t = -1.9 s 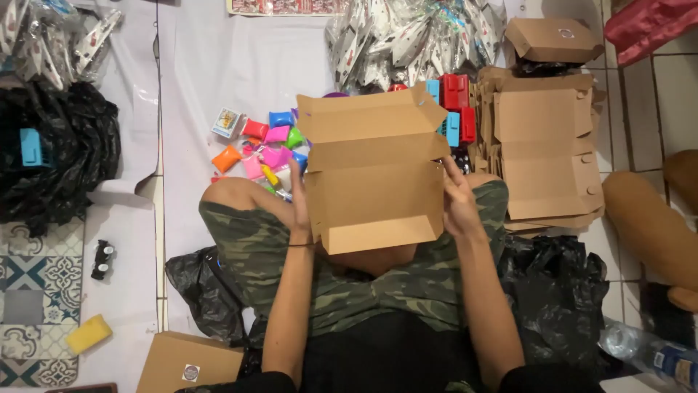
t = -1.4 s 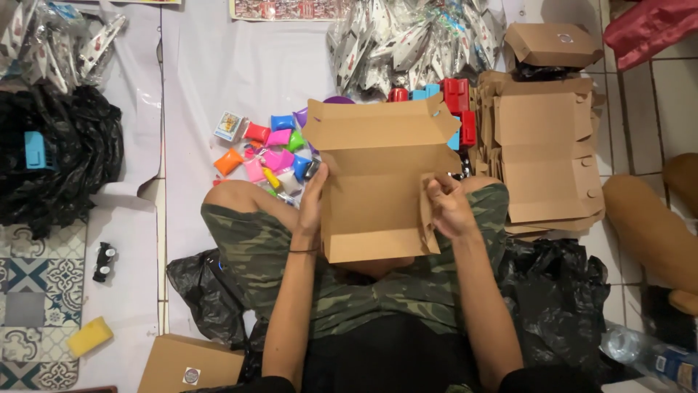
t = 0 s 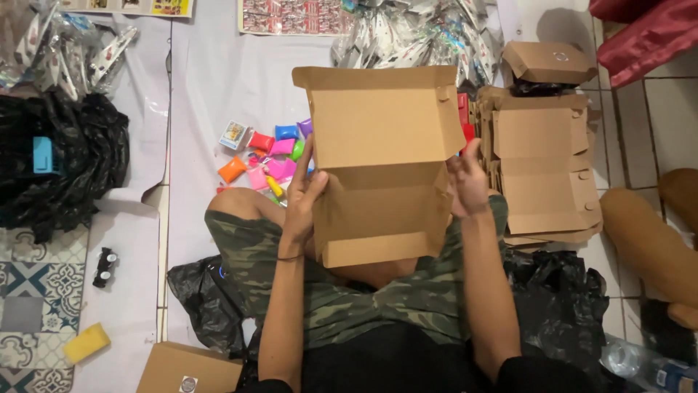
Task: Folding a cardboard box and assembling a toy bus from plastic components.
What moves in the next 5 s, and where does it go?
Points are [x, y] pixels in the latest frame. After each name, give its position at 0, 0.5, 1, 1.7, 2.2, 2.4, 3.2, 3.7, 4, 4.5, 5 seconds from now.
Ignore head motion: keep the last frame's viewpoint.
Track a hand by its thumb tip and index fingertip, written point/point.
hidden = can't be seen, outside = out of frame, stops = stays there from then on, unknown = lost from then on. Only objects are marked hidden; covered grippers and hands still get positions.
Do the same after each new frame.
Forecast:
brown cardboard box blank: [382, 167] [376, 173] [384, 171] [391, 193] [388, 197] [390, 200] [392, 211] [375, 185] [379, 191] [378, 228] [338, 215]
left hand: [321, 172]/[305, 136] [320, 164]/[316, 141] [337, 172]/[333, 146] [334, 174]/[337, 153] [287, 151]/[331, 142] [311, 146]/[328, 137] [332, 173]/[353, 159] [304, 148]/[310, 118] [340, 184]/[328, 159] [319, 181]/[322, 195] [301, 168]/[326, 160]
right hand: [475, 136]/[428, 147] [443, 160]/[424, 162] [447, 138]/[423, 157] [477, 105]/[453, 138] [438, 133]/[433, 150] [438, 133]/[431, 150] [437, 153]/[428, 149] [409, 182]/[410, 164] [415, 173]/[423, 154] [409, 190]/[415, 168] [376, 193]/[396, 193]

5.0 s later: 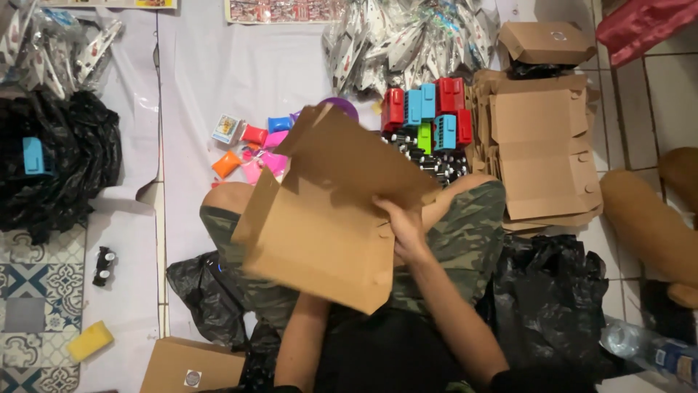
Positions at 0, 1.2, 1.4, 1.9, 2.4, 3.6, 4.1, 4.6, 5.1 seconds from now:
brown cardboard box blank: [333, 210] [337, 156] [349, 153] [372, 176] [396, 190] [377, 222] [404, 210] [386, 189] [380, 187]
left hand: [293, 164]/[318, 154] [266, 175]/[266, 181] [285, 173]/[295, 173] [342, 179]/[316, 160] [335, 194]/[332, 190] [379, 318]/[343, 293] [286, 301]/[275, 233] [315, 193]/[318, 171] [322, 184]/[323, 165]
right hand: [371, 186]/[392, 184] [417, 208]/[419, 189] [379, 206]/[405, 179] [417, 197]/[407, 193] [443, 196]/[437, 200] [505, 172]/[428, 169] [470, 227]/[460, 170] [452, 238]/[443, 179] [479, 177]/[458, 149]

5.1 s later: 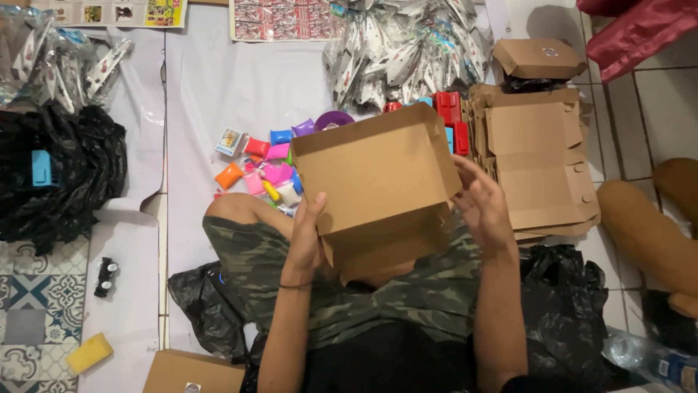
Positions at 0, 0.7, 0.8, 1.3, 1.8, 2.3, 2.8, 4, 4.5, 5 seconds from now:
brown cardboard box blank: [378, 193] [394, 203] [409, 214] [375, 176] [356, 180] [355, 185] [350, 185] [335, 224] [330, 191] [352, 160]
left hand: [322, 191]/[323, 173] [360, 198]/[333, 183] [399, 191]/[397, 173] [406, 196]/[409, 189] [401, 197]/[402, 193] [406, 206]/[400, 201] [399, 205]/[399, 203] [398, 234]/[393, 220] [384, 186]/[374, 186] [398, 180]/[390, 175]
right hand: [474, 183]/[454, 157] [449, 175]/[451, 171] [446, 189]/[447, 178] [436, 195]/[430, 199] [420, 191]/[422, 197] [416, 198]/[421, 200] [410, 202]/[415, 207] [439, 241]/[432, 231] [399, 206]/[400, 192] [402, 188]/[395, 174]

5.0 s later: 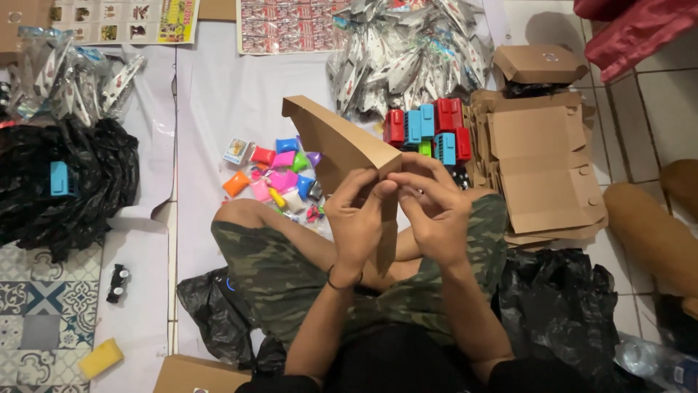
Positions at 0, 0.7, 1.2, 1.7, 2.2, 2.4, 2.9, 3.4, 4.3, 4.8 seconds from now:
brown cardboard box blank: [349, 162] [393, 171] [370, 196] [378, 210] [393, 212] [391, 191] [370, 195] [364, 195] [366, 219] [361, 200]
left hand: [394, 181]/[386, 176] [327, 183]/[344, 186] [313, 173]/[322, 156] [378, 199]/[380, 199] [380, 208]/[378, 212] [377, 203]/[380, 207] [374, 215]/[381, 205] [375, 220]/[381, 212] [376, 207]/[370, 172] [384, 207]/[374, 169]
right hand: [398, 188]/[391, 175] [445, 160]/[465, 131] [419, 200]/[430, 181] [395, 217]/[396, 215] [391, 213]/[398, 214] [388, 214]/[387, 215] [391, 216]/[385, 215] [381, 215]/[377, 219] [375, 216]/[377, 206] [374, 199]/[382, 189]

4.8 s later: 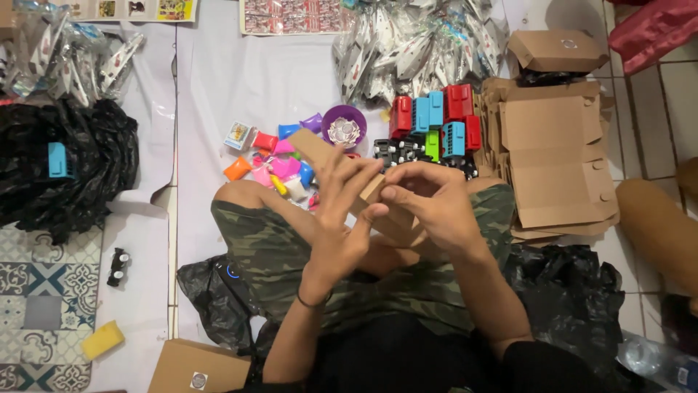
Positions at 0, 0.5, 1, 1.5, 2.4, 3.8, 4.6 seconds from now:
brown cardboard box blank: [365, 194] [372, 209] [345, 195] [371, 179] [390, 181] [365, 176] [361, 180]
left hand: [389, 202]/[380, 162] [363, 186]/[378, 167] [285, 164]/[285, 147] [369, 186]/[361, 178] [396, 198]/[397, 188] [401, 186]/[397, 176] [389, 193]/[387, 178]
right hand: [379, 193]/[388, 182] [385, 195]/[372, 177] [395, 237]/[389, 197] [407, 206]/[405, 187] [422, 185]/[419, 177] [396, 192]/[405, 180] [392, 195]/[399, 184]

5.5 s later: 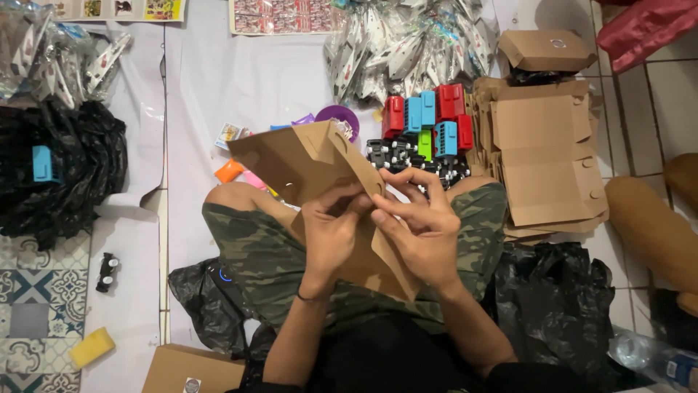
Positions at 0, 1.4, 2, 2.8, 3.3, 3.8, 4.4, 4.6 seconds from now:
brown cardboard box blank: [333, 186] [370, 214] [372, 214] [372, 214] [374, 216] [374, 220] [365, 226] [365, 225]
left hand: [375, 193]/[373, 186] [366, 166]/[370, 164] [371, 176]/[370, 175] [366, 177]/[366, 178] [364, 177]/[365, 176] [370, 178]/[370, 174] [364, 175]/[362, 165] [358, 176]/[361, 170]
right hand: [372, 211]/[376, 194] [389, 180]/[393, 170] [385, 177]/[388, 176] [384, 177]/[387, 179] [379, 177]/[383, 177] [371, 187]/[380, 174] [354, 201]/[358, 186] [354, 201]/[361, 185]

